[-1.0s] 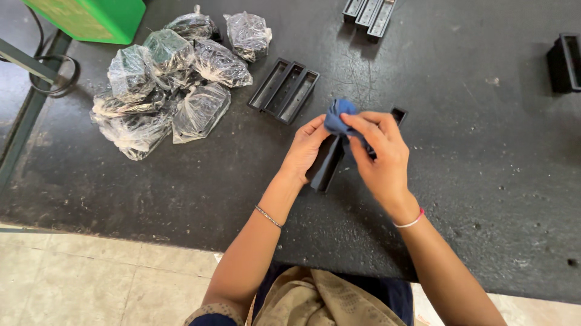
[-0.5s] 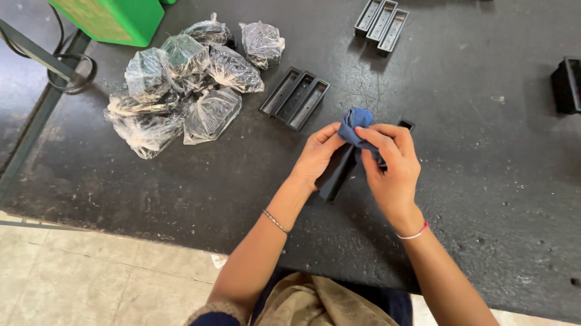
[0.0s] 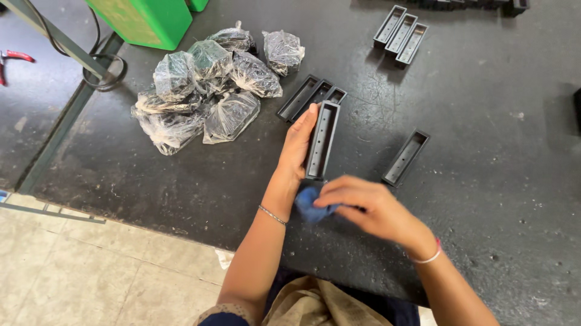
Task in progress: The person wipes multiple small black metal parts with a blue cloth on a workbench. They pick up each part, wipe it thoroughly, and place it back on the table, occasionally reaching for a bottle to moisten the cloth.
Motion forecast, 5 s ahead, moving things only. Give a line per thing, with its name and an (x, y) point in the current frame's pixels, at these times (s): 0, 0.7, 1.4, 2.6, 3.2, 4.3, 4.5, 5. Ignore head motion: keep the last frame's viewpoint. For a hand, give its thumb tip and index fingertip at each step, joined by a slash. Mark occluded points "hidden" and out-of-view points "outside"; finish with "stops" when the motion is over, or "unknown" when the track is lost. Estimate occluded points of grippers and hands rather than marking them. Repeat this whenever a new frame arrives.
black rectangular tray part: (322, 140) (325, 147) (306, 133) (356, 173) (346, 176) (353, 182) (338, 163) (342, 172)
blue cloth: (313, 205) (317, 180) (336, 184) (390, 150) (413, 142) (401, 138) (414, 135) (351, 154)
left hand: (313, 106)/(331, 107) (317, 112)/(330, 116) (282, 110)/(293, 104) (362, 145)/(363, 143) (355, 140)/(362, 139) (361, 145)/(371, 134) (340, 128)/(354, 130) (342, 130)/(349, 132)
right hand: (338, 212)/(323, 201) (334, 193)/(323, 179) (338, 178)/(337, 162) (386, 147)/(398, 136) (424, 130)/(431, 116) (401, 138)/(409, 124) (414, 134)/(425, 123) (366, 175)/(353, 151)

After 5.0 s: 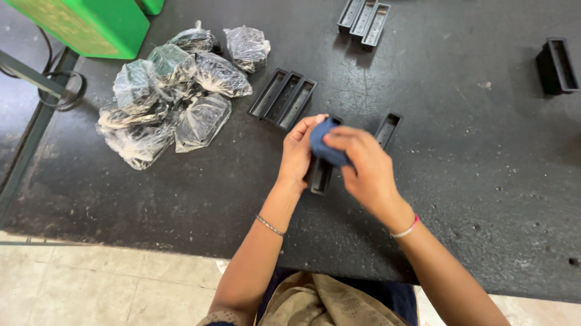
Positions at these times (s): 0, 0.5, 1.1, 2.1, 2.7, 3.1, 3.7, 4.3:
black rectangular tray part: (323, 161) (302, 141) (316, 151) (287, 127) (285, 130) (297, 140) (322, 154) (333, 160)
blue cloth: (328, 143) (350, 149) (325, 147) (302, 164) (342, 151) (360, 136) (335, 127) (349, 128)
left hand: (317, 119)/(325, 120) (290, 107)/(304, 110) (307, 114)/(318, 113) (260, 106)/(272, 97) (255, 108)/(282, 99) (293, 115)/(311, 107) (315, 119)/(336, 108) (328, 124)/(347, 114)
right hand: (345, 162)/(329, 139) (361, 157)/(344, 136) (351, 168)/(325, 147) (332, 176)/(303, 164) (340, 150)/(335, 129) (360, 132)/(361, 108) (336, 147)/(334, 121) (353, 141)/(348, 118)

